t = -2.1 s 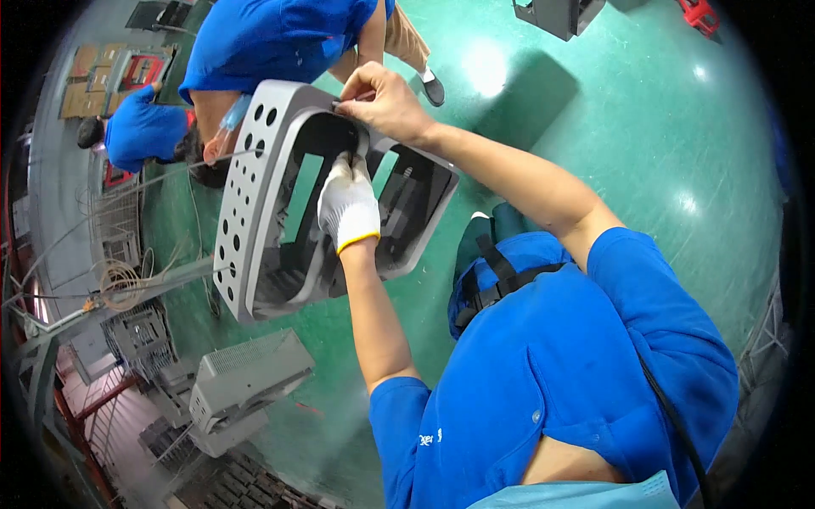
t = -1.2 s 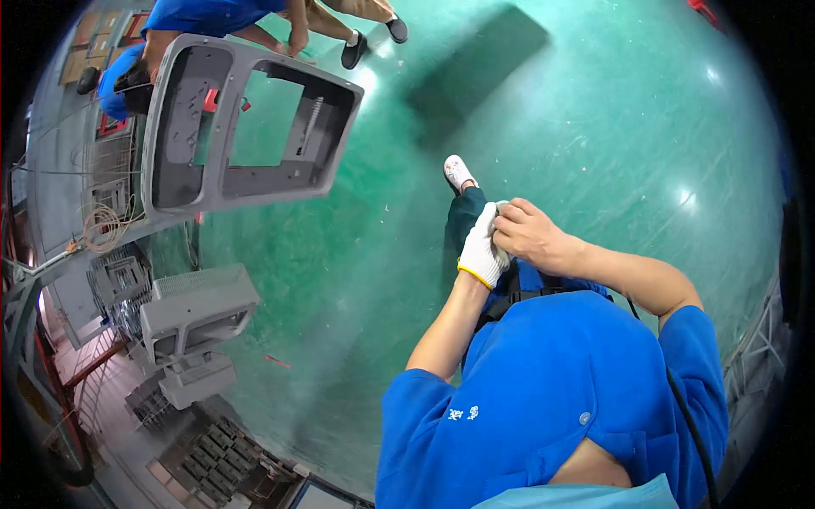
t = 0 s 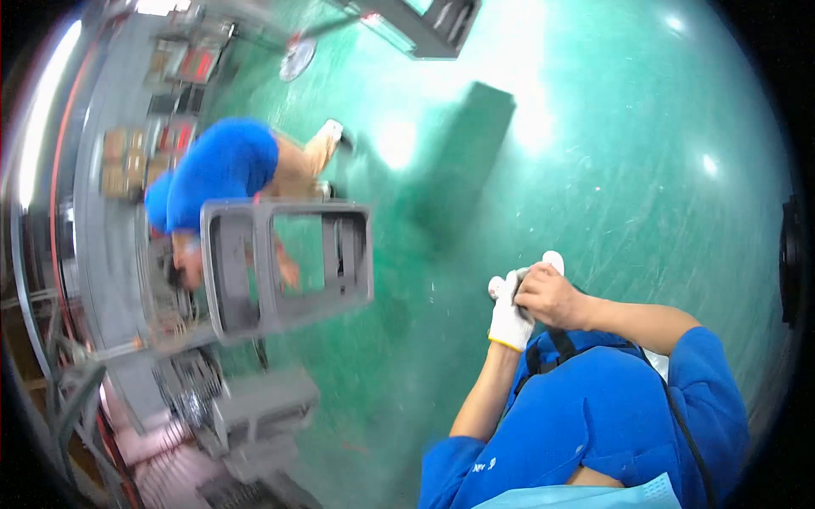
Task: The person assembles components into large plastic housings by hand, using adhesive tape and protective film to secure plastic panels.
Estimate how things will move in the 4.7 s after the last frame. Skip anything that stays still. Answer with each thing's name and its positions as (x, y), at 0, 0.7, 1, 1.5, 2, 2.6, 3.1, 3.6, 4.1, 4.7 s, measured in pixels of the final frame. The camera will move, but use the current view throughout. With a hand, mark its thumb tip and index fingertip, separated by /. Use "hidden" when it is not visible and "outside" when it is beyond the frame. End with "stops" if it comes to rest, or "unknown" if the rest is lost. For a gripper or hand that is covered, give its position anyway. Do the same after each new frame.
small metal screw: hidden hidden hidden hidden hidden hidden hidden hidden (552, 4) outside
left hand: (511, 274)/(526, 269) (544, 219)/(556, 222) (531, 182)/(539, 179) (528, 82)/(535, 90) (577, 48)/(583, 60) (594, 30)/(597, 48) (597, 42)/(600, 58) (597, 38)/(603, 49) (532, 30)/(538, 37) outside
right hand: (527, 305)/(520, 303) (572, 234)/(570, 227) (553, 180)/(555, 177) (566, 80)/(566, 79) (587, 60)/(586, 63) (602, 45)/(599, 47) (605, 51)/(605, 56) (605, 43)/(607, 48) (557, 9)/(560, 11) outside

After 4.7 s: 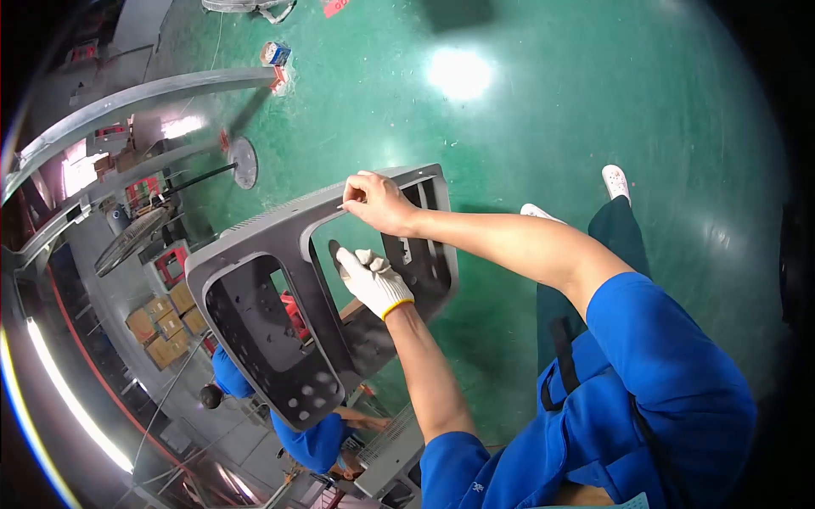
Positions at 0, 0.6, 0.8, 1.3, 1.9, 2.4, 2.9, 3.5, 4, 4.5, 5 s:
small metal screw: (340, 207) (341, 204) (338, 204) (323, 211) hidden hidden hidden hidden hidden hidden hidden
left hand: (340, 250)/(339, 240) (329, 229)/(349, 239) (331, 229)/(351, 234) (461, 260)/(473, 252) (602, 214)/(606, 200) (634, 98)/(665, 120) outside/(590, 5) outside unknown
right hand: (346, 204)/(352, 203) (345, 200)/(351, 199) (341, 201)/(349, 198) (469, 235)/(476, 236) (620, 222)/(614, 219) (673, 128)/(664, 120) outside outside unknown

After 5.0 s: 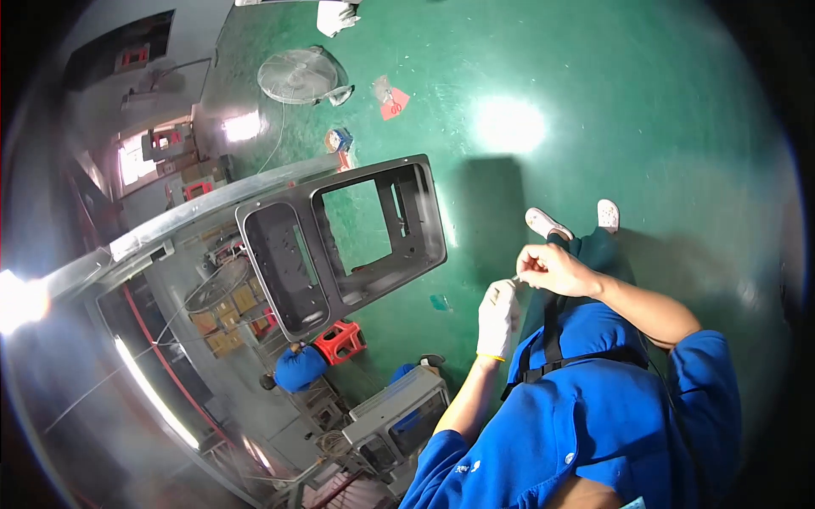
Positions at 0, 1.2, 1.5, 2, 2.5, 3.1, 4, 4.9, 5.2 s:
small metal screw: (516, 279) (328, 186) (321, 190) (321, 190) hidden hidden hidden hidden hidden
left hand: (507, 281)/(517, 287) (342, 263)/(352, 276) (334, 265)/(346, 276) (458, 229)/(469, 228) (541, 199)/(551, 198) (528, 190)/(540, 186) (462, 57)/(478, 56) outside outside
right hand: (523, 276)/(525, 276) (349, 183)/(356, 182) (361, 174)/(363, 173) (534, 210)/(534, 215) (548, 196)/(547, 193) (543, 199)/(541, 194) (477, 57)/(475, 51) outside outside

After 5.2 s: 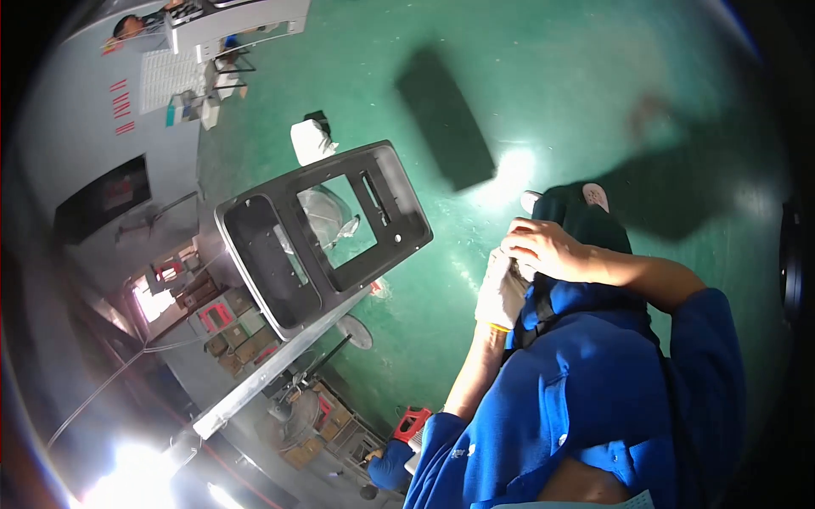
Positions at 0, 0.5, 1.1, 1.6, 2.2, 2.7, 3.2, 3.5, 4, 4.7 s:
large gray plastic housing: (239, 25) (239, 25) (239, 25) (239, 25) (239, 25) (239, 25) (239, 25) (239, 25) (239, 25) (216, 60)
small metal screws: hidden hidden (475, 184) (454, 198) (470, 180) (449, 186) (404, 71) (367, 12) (300, 4) (262, 63)
left hand: (502, 253)/(509, 250) (451, 231)/(455, 232) (476, 193)/(480, 194) (436, 259)/(449, 256) (399, 300)/(404, 301) (410, 301)/(417, 307) (417, 158)/(425, 156) (377, 62)/(386, 60) (279, 70)/(286, 68) (204, 60)/(205, 72)
right hand: (512, 255)/(511, 249) (456, 227)/(460, 223) (482, 181)/(483, 179) (452, 189)/(460, 193) (474, 174)/(475, 175) (447, 181)/(453, 183) (402, 63)/(408, 68) (369, 7)/(374, 8) (299, 2)/outside (261, 62)/(264, 61)

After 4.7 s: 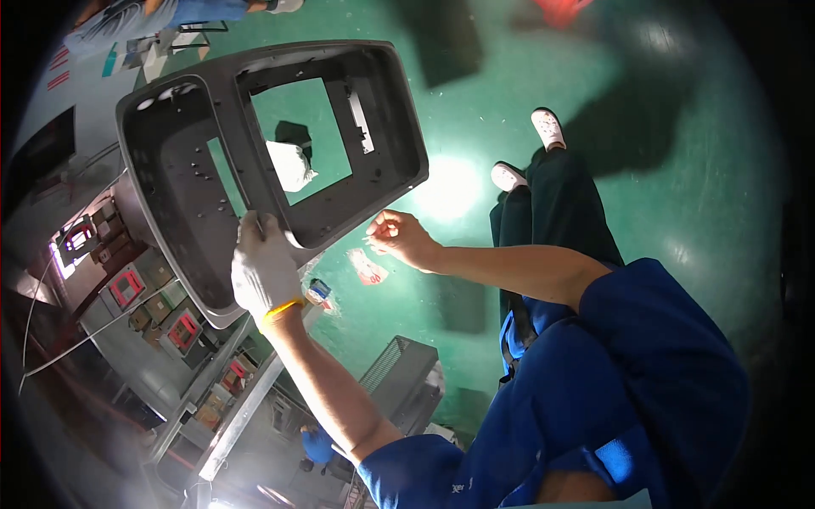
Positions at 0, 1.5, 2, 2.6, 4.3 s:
large gray plastic housing: (267, 172) (259, 166) (270, 173) (288, 192) (299, 210)
left hand: (266, 218)/(254, 217) (253, 199)/(260, 204) (240, 223)/(252, 226) (258, 255)/(256, 265) (261, 266)/(266, 280)
right hand: (367, 238)/(371, 234) (357, 228)/(360, 229) (449, 125)/(452, 130) (441, 84)/(441, 89) (319, 186)/(319, 175)

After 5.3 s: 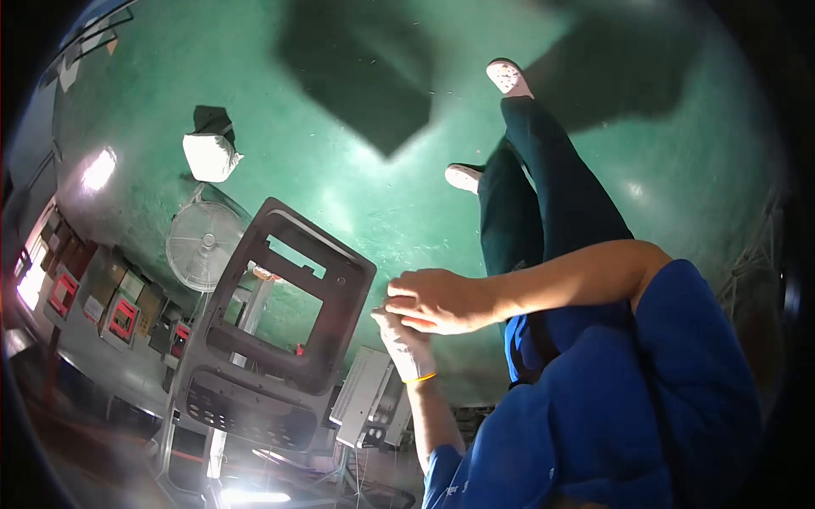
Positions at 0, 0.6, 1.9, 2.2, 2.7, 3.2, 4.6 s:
large gray plastic housing: (270, 333) (270, 333) (279, 321) (286, 330) (302, 349) stops
left hand: (367, 319)/(391, 305) (373, 300)/(393, 282) (346, 263)/(349, 261) (350, 263)/(353, 262) (348, 266)/(354, 273) (362, 259)/(360, 249) (188, 150)/(195, 127)
right hand: (408, 317)/(403, 309) (403, 307)/(395, 301) (359, 264)/(360, 262) (369, 267)/(370, 264) (367, 270)/(371, 266) (369, 263)/(371, 259) (241, 61)/(245, 59)

